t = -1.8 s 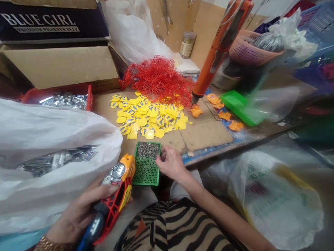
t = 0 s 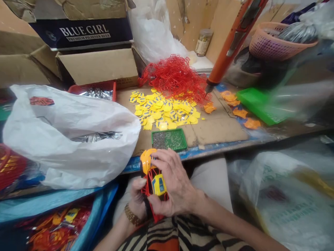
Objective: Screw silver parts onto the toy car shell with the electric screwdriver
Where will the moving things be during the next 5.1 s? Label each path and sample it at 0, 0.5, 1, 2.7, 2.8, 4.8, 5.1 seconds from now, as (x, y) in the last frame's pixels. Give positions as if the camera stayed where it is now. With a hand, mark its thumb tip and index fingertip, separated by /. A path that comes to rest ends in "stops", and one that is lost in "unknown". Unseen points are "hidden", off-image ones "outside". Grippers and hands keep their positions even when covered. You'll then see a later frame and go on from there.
orange and red toy car shell: (155, 183) (155, 181) (153, 177) (159, 182) (161, 179) (132, 178) (132, 178)
right hand: (149, 197)/(151, 162) (149, 196)/(151, 161) (156, 195)/(159, 158) (175, 172)/(175, 150) (175, 174)/(176, 150) (105, 142)/(96, 139) (102, 128)/(104, 130)

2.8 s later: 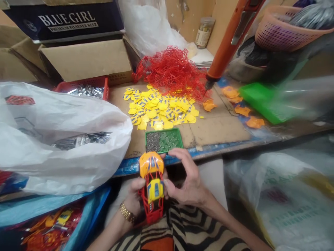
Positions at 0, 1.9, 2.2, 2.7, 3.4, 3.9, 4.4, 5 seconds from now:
orange and red toy car shell: (152, 186) (122, 183) (122, 184) (121, 190) (126, 177) (128, 170) (131, 169) (132, 167)
silver side trim part: hidden hidden (92, 129) (121, 135) (126, 181) (132, 173) (140, 170) (142, 168)
left hand: (145, 179)/(164, 169) (114, 189)/(126, 171) (114, 191)/(127, 172) (111, 201)/(126, 169) (118, 175)/(127, 158) (131, 167)/(131, 159) (137, 164)/(126, 155) (139, 168)/(130, 157)
right hand: (168, 181)/(168, 155) (96, 143)/(86, 140) (89, 129)/(91, 132) (122, 129)/(131, 130) (140, 198)/(130, 193) (138, 186)/(134, 175) (145, 173)/(143, 174) (151, 172)/(146, 171)

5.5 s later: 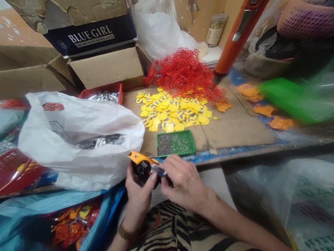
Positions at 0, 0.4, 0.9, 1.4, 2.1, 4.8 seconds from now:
orange and red toy car shell: (147, 168) (148, 168) (146, 167) (147, 169) (149, 169) (161, 171)
silver side trim part: (158, 170) (157, 170) (154, 170) (153, 173) (153, 172) (163, 175)
orange electric screwdriver: (238, 36) (238, 36) (238, 36) (238, 36) (238, 36) (261, 61)
left hand: (154, 171)/(138, 157) (155, 172)/(140, 157) (153, 170)/(139, 158) (150, 170)/(144, 161) (152, 171)/(148, 160) (164, 168)/(157, 154)
right hand: (168, 176)/(162, 175) (165, 176)/(159, 174) (161, 176)/(155, 173) (158, 181)/(154, 174) (161, 182)/(154, 171) (212, 92)/(217, 86)

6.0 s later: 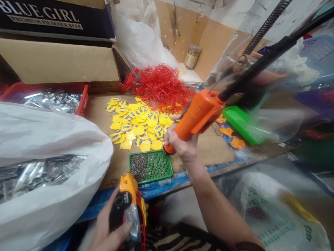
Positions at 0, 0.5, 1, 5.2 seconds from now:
orange and red toy car shell: (129, 213) (124, 215) (131, 220) (140, 217)
silver side trim part: (133, 222) (127, 218) (136, 219) (147, 216)
orange electric screwdriver: (195, 120) (201, 118) (263, 158) hidden
left hand: (133, 214)/(125, 184) (126, 214)/(121, 183) (137, 213)/(128, 181) (147, 214)/(133, 183)
right hand: (167, 131)/(171, 125) (170, 128)/(176, 117) (211, 170)/(220, 139) unknown

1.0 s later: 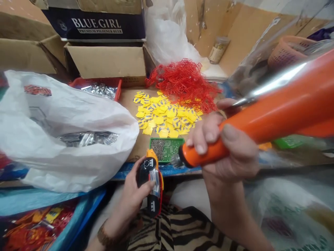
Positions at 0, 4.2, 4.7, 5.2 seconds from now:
orange and red toy car shell: (151, 183) (157, 184) (155, 184) (154, 199)
silver side trim part: (154, 183) (162, 184) (161, 185) (157, 200)
orange electric screwdriver: (266, 119) hidden hidden (281, 133)
left hand: (156, 177)/(149, 157) (163, 182)/(153, 159) (162, 183)/(148, 160) (160, 193)/(152, 167)

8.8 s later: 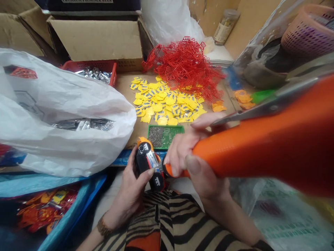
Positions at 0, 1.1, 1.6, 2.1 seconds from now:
orange and red toy car shell: (149, 165) (151, 166) (150, 167) (145, 181)
silver side trim part: (153, 162) (157, 164) (154, 164) (134, 180)
left hand: (154, 166)/(139, 146) (158, 169)/(141, 144) (156, 167)/(140, 146) (131, 173)/(152, 165)

